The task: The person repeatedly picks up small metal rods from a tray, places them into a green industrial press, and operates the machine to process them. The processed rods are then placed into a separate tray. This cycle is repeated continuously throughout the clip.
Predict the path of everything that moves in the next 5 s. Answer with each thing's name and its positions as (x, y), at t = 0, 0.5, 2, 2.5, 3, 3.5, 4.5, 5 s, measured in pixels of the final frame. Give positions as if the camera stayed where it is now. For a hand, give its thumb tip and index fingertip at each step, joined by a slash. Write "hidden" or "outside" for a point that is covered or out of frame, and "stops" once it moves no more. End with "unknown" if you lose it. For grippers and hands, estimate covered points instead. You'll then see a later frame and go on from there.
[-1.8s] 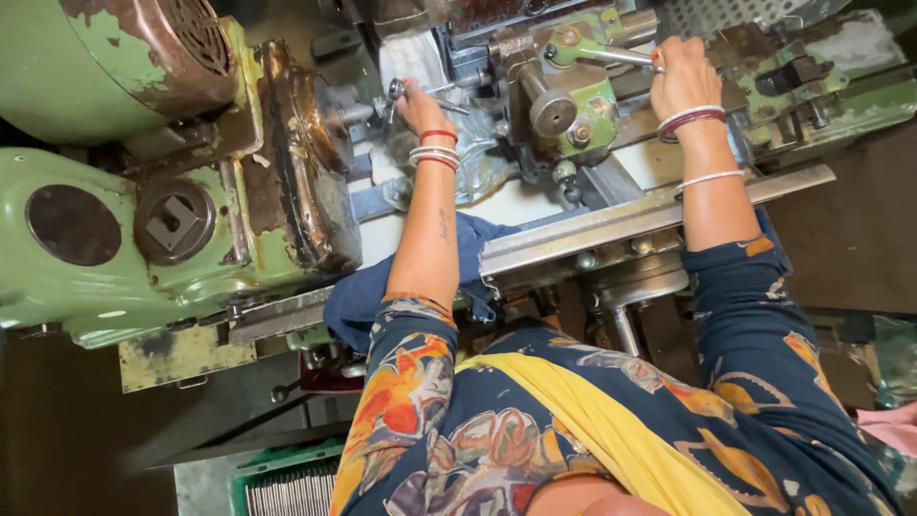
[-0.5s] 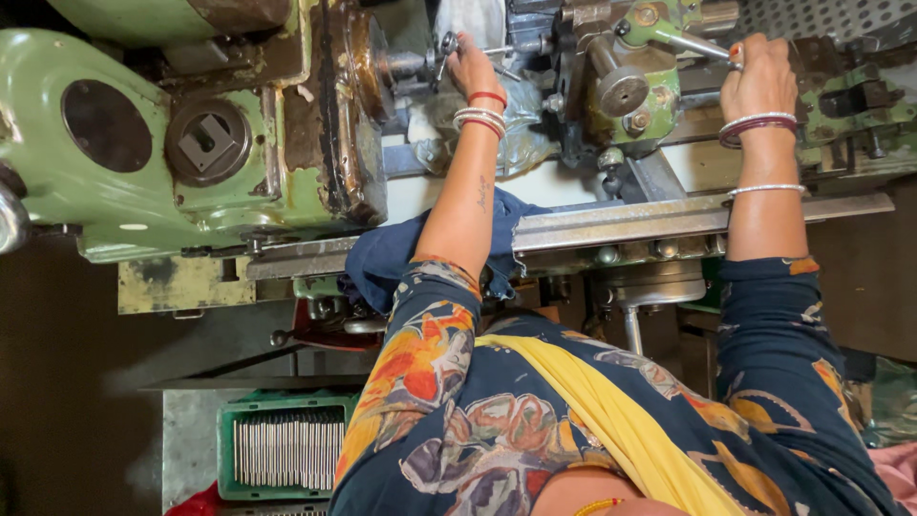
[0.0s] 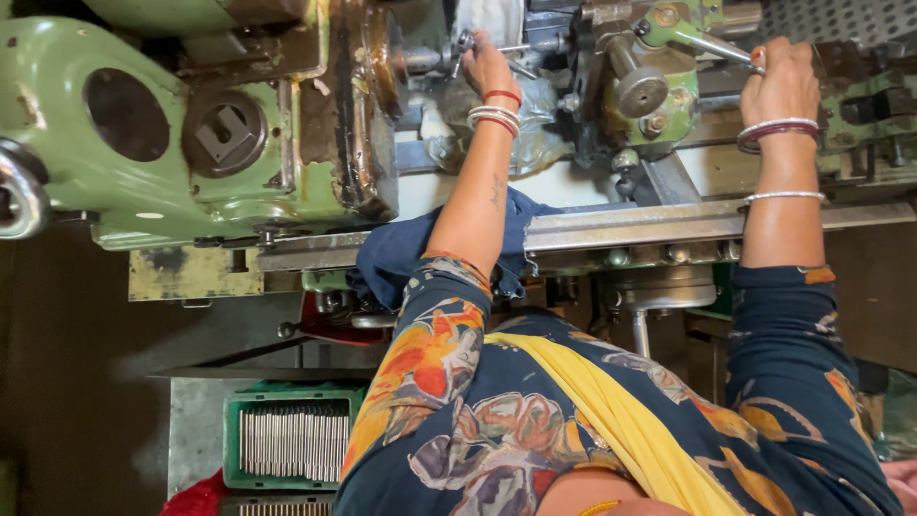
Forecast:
steel lever with black ball knob: (714, 46) (720, 46) (739, 29) stops
small steel rod: (513, 66) (519, 59) (504, 32) stops
small steel rod: (502, 50) (505, 50) (471, 79) (326, 141) (388, 334) (354, 340) hidden hidden
small metal clamp (driving dog): (466, 43) (473, 40) hidden (298, 146) (433, 288) (378, 293) (489, 240) (488, 234)
left hand: (471, 14)/(479, 25) (477, 8)/(487, 14) (542, 62)/(522, 53) (331, 165)/(305, 150) (435, 299)/(415, 285) (379, 295)/(362, 289) unknown

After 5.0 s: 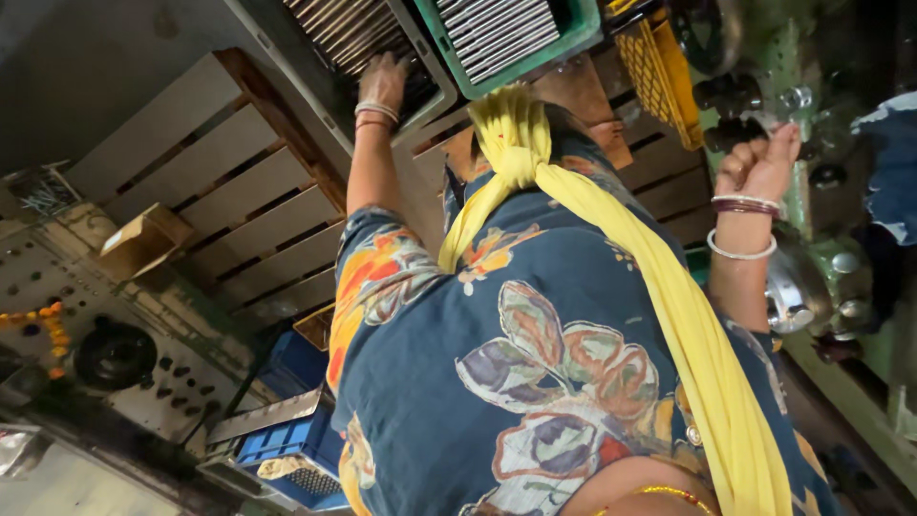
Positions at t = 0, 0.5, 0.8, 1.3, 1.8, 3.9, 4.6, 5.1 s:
small steel rod: hidden (574, 5) (651, 83) (674, 62) (670, 68) outside hidden hidden
small metal clamp (driving dog): (792, 102) (704, 36) (696, 36) (693, 43) (628, 123) outside hidden hidden
left hand: (409, 62)/(408, 58) (594, 5)/outside (691, 68)/(723, 22) (714, 48)/(727, 26) (682, 143)/(666, 124) outside outside unknown
right hand: (798, 130)/(780, 135) (703, 69)/(696, 78) (696, 64)/(676, 77) (732, 57)/(714, 70) (642, 110)/(616, 154) outside outside unknown

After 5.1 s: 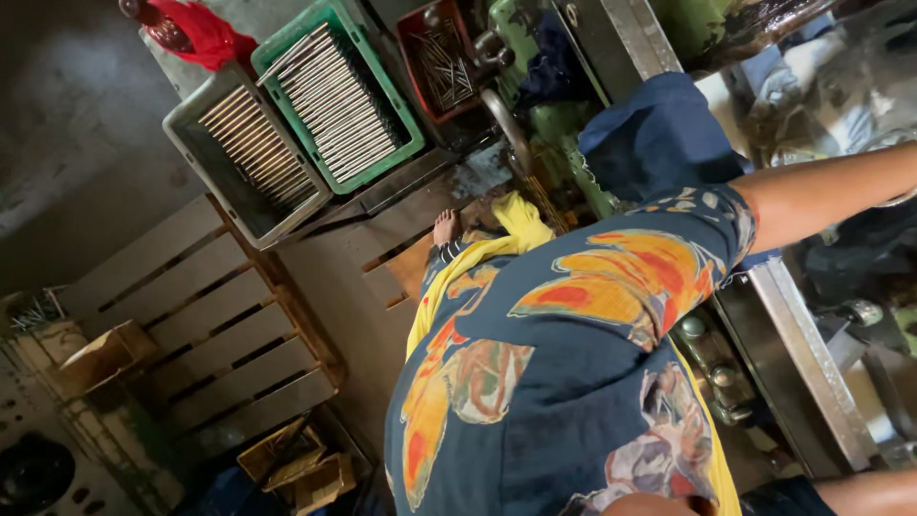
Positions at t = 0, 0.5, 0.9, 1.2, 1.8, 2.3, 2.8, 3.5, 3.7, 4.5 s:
small steel rod: hidden hidden outside outside (908, 118) (898, 124) (875, 108) (881, 89) (860, 74) (454, 148)
small steel rod: hidden hidden (913, 146) (910, 146) (878, 141) outside outside outside outside hidden
small metal clamp (driving dog): hidden hidden outside outside (898, 65) (862, 63) (842, 17) (869, 42) (844, 53) (494, 154)
small metal clamp (driving dog): hidden hidden hidden hidden hidden outside (903, 44) (897, 51) (897, 51) hidden

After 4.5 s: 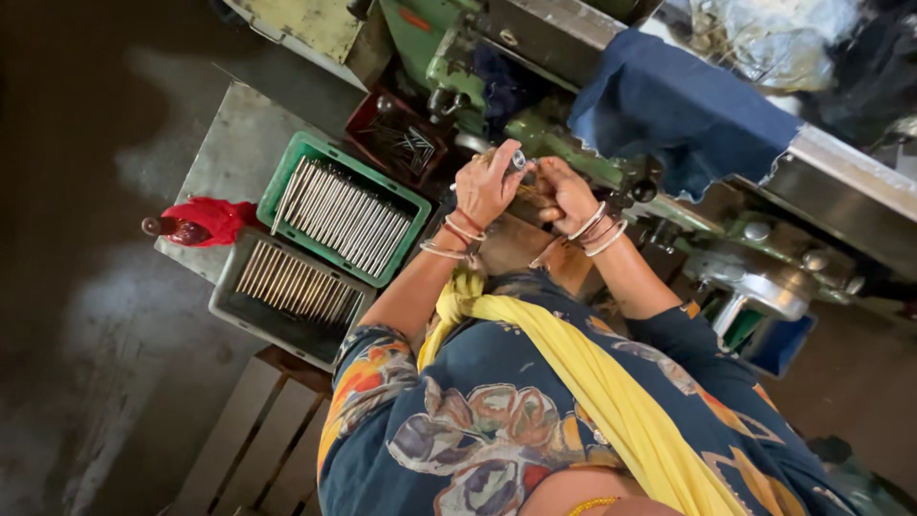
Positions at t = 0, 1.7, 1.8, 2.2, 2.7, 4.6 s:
small steel rod: (484, 173) hidden hidden (370, 218) hidden hidden
small metal clamp (driving dog): (517, 161) (542, 177) (543, 172) (605, 184) (643, 178) (524, 131)
left hand: (529, 166)/(517, 142) (555, 178)/(540, 163) (538, 189)/(524, 177) (371, 213)/(368, 199) (295, 212)/(291, 210) (498, 150)/(493, 122)
right hand: (544, 161)/(538, 169) (562, 168)/(559, 173) (567, 166)/(565, 175) (620, 191)/(615, 201) (662, 192)/(656, 204) (542, 138)/(539, 152)

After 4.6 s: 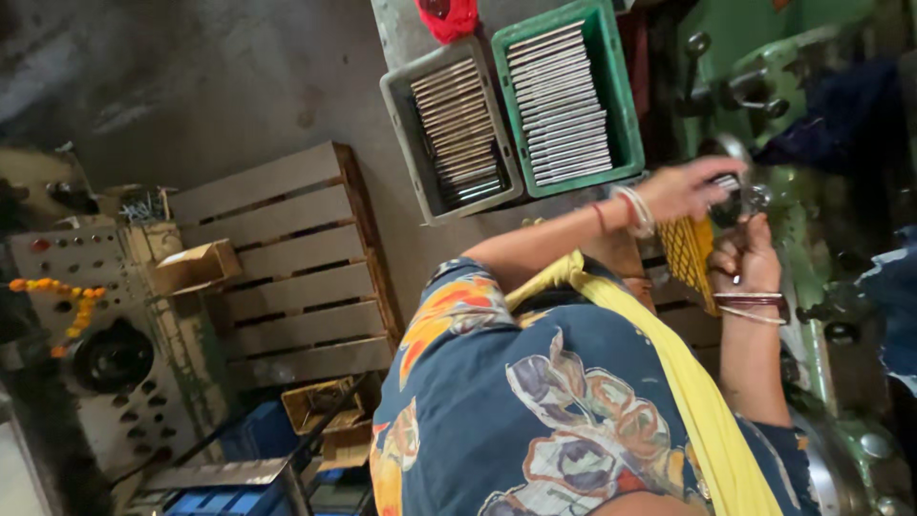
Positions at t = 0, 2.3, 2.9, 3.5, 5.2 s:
small steel rod: (695, 186) outside outside outside outside
small metal clamp (driving dog): (754, 196) outside hidden hidden outside
left hand: (726, 195)/(748, 167) outside outside outside outside
right hand: (762, 217)/(744, 225) outside outside outside outside

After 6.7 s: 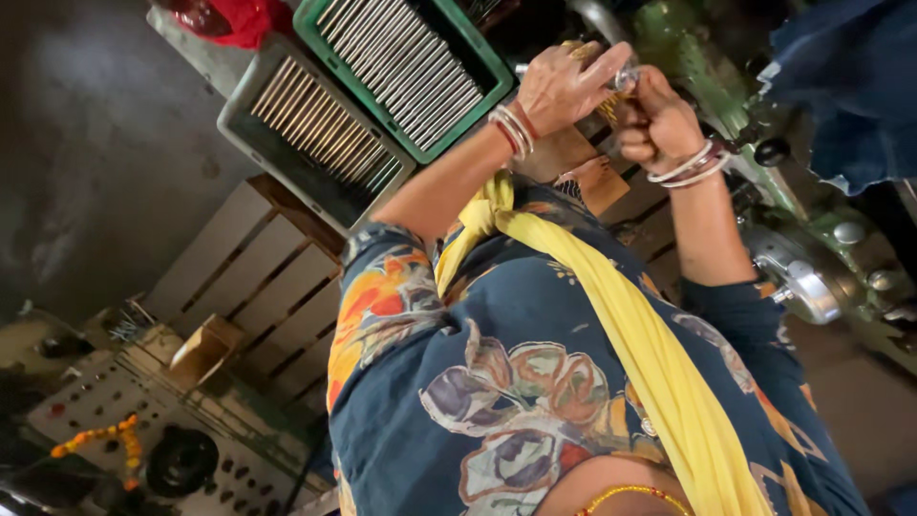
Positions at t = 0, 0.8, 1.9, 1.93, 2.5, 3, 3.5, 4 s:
small steel rod: (570, 70) (410, 61) hidden hidden hidden hidden hidden hidden
small steel rod: hidden hidden hidden hidden (362, 145) (609, 86) (633, 107) (603, 118)
small metal clamp (driving dog): (626, 76) (717, 85) (740, 135) (739, 132) (723, 121) (645, 70) (682, 54) (641, 92)
left hand: (608, 85)/(621, 44) (423, 43)/(428, 29) (373, 161)/(366, 145) (374, 157)/(368, 141) (366, 146)/(368, 146) (620, 95)/(631, 52) (660, 81)/(679, 45) (677, 103)/(675, 79)
right hand: (643, 77)/(632, 91) (727, 108)/(724, 116) (752, 153)/(742, 160) (752, 148)/(742, 156) (739, 135)/(726, 147) (660, 90)/(646, 104) (707, 84)/(705, 84) (656, 86)/(642, 115)

